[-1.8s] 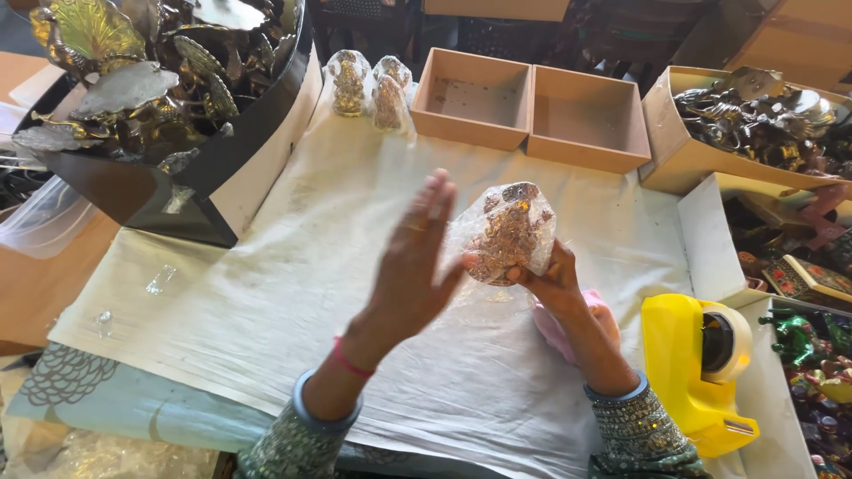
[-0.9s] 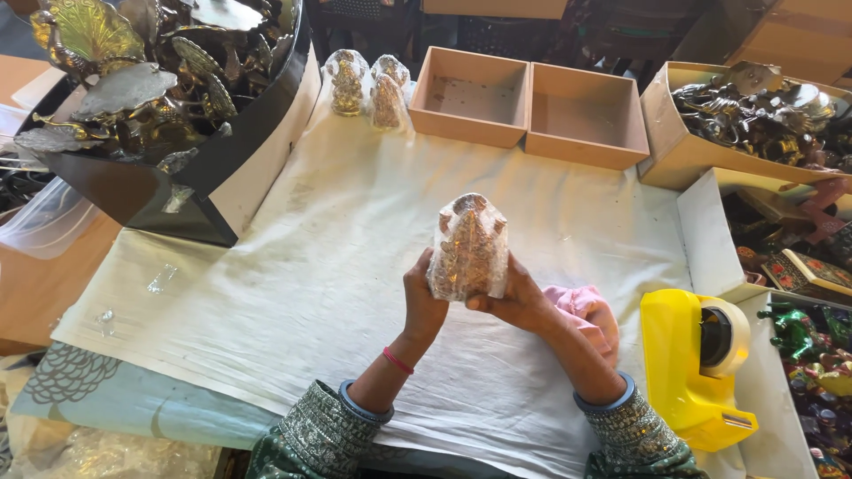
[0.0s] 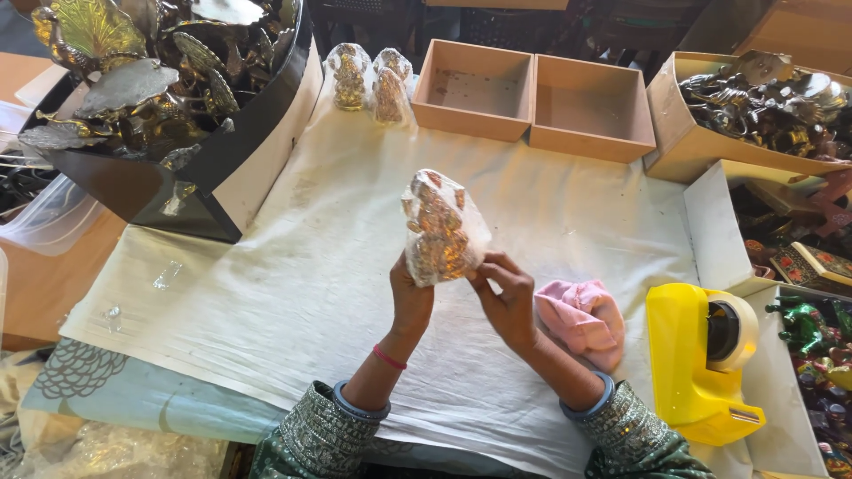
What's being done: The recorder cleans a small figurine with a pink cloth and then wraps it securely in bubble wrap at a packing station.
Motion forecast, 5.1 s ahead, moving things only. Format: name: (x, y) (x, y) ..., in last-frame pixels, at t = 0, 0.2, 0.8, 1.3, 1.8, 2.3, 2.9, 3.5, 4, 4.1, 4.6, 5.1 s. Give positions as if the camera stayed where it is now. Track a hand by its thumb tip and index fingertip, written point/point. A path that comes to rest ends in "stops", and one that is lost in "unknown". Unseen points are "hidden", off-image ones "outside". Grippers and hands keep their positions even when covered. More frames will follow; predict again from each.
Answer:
golden figurine in bubble wrap: (443, 230) (455, 237) (450, 240) (470, 259) (472, 254) (446, 228) (465, 236) (486, 240) (493, 242) (491, 241) (458, 257) (456, 254)
left hand: (438, 257)/(440, 242) (450, 264)/(452, 250) (447, 266)/(451, 249) (462, 280)/(464, 258) (455, 269)/(453, 242) (437, 259)/(436, 244) (456, 267)/(457, 247) (431, 244)/(442, 236) (478, 279)/(481, 274) (479, 278)/(483, 277) (469, 271)/(443, 250) (462, 272)/(435, 247)
right hand: (469, 273)/(469, 265) (476, 274)/(482, 270) (509, 241)/(503, 238) (495, 261)/(485, 248) (507, 263)/(483, 260) (479, 263)/(473, 261) (470, 268)/(497, 247) (505, 255)/(504, 244) (515, 255)/(514, 249) (515, 255)/(513, 250) (477, 276)/(483, 251) (461, 282)/(481, 257)

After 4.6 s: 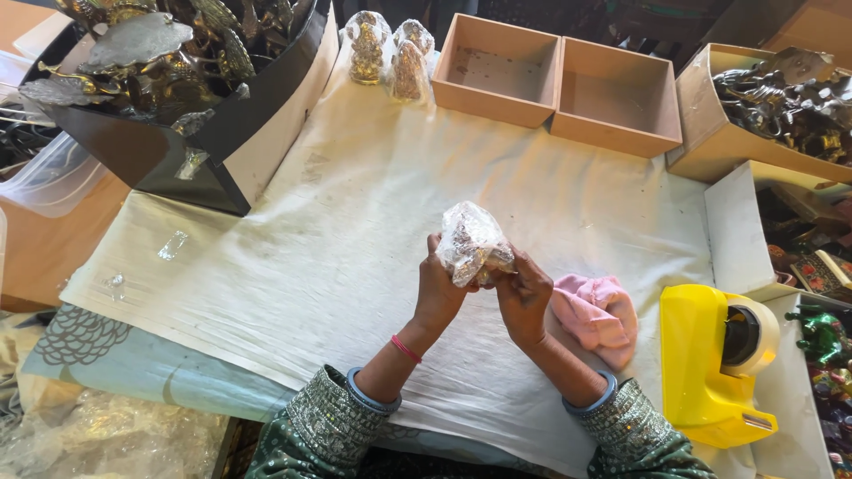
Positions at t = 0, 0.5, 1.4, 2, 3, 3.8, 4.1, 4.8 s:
golden figurine in bubble wrap: (473, 245) (471, 241) (453, 247) (471, 240) (442, 233) (441, 236) (445, 240) (458, 240)
left hand: (483, 260)/(457, 237) (476, 261)/(450, 233) (448, 243)/(447, 229) (472, 253)/(463, 235) (436, 239)/(449, 229) (434, 238)/(449, 230) (442, 242)/(454, 233) (451, 252)/(460, 242)
right hand: (491, 265)/(498, 240) (474, 270)/(495, 246) (496, 272)/(482, 242) (482, 263)/(504, 266) (460, 273)/(476, 252) (451, 277)/(469, 262) (459, 278)/(458, 272) (465, 263)/(489, 235)

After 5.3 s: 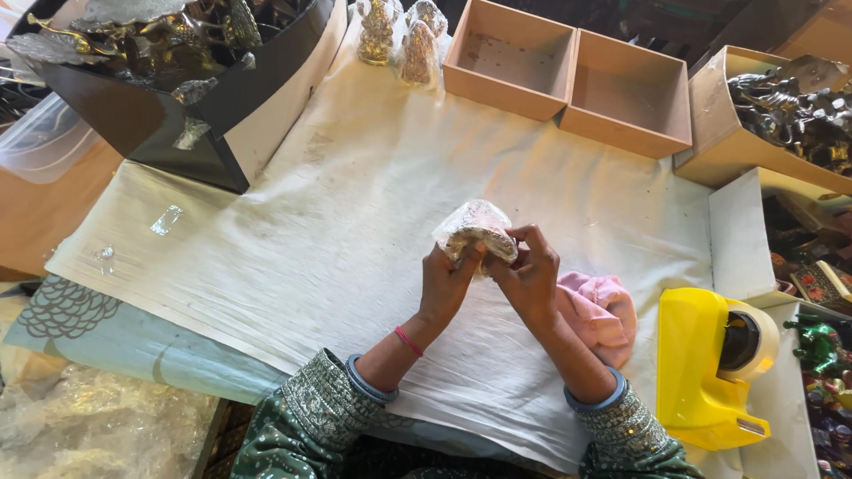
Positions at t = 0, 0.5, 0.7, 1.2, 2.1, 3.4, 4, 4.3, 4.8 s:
golden figurine in bubble wrap: (475, 232) (469, 231) (480, 233) (508, 229) (511, 230) (497, 228) (479, 220) (505, 225) (514, 221)
left hand: (482, 245)/(479, 238) (467, 237)/(468, 230) (479, 243)/(472, 233) (462, 231)/(488, 229) (514, 271)/(494, 248) (489, 256)/(482, 233) (461, 245)/(462, 218) (477, 253)/(490, 226) (478, 259)/(496, 218)
right hand: (491, 254)/(508, 233) (467, 270)/(498, 224) (473, 267)/(510, 236) (511, 248)/(535, 230) (515, 254)/(541, 241) (501, 252)/(523, 244) (507, 262)/(499, 226) (497, 264)/(497, 237) (514, 250)/(511, 229)

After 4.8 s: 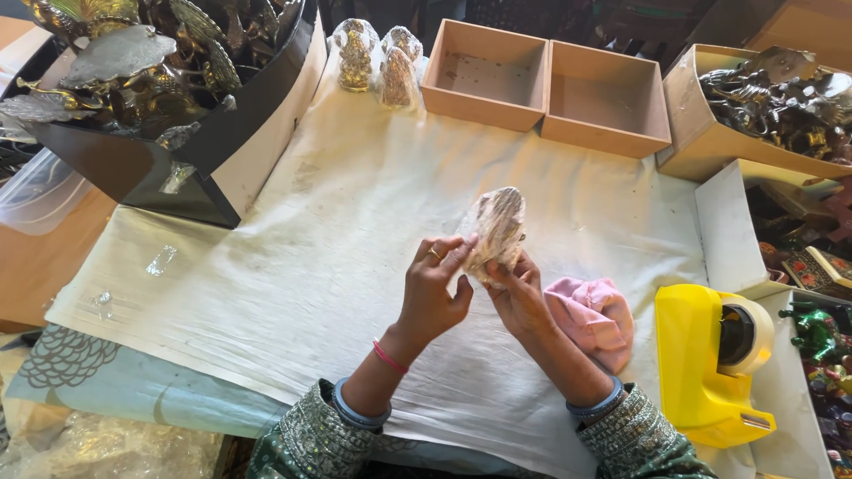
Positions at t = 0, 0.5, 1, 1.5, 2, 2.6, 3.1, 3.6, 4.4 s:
golden figurine in bubble wrap: (494, 234) (492, 230) (498, 228) (483, 237) (447, 233) (481, 247) (483, 246) (486, 239) (492, 241)
left hand: (461, 274)/(474, 233) (472, 261)/(464, 245) (481, 268)/(464, 236) (463, 258)/(460, 237) (426, 241)/(432, 220) (439, 241)/(462, 236) (445, 244)/(460, 242) (434, 240)/(454, 240) (449, 251)/(440, 235)
right hand: (496, 263)/(493, 241) (499, 258)/(499, 239) (495, 259)/(503, 232) (481, 276)/(509, 233) (472, 268)/(507, 228) (460, 268)/(480, 225) (459, 273)/(474, 229) (470, 257)/(475, 231) (482, 257)/(482, 237)

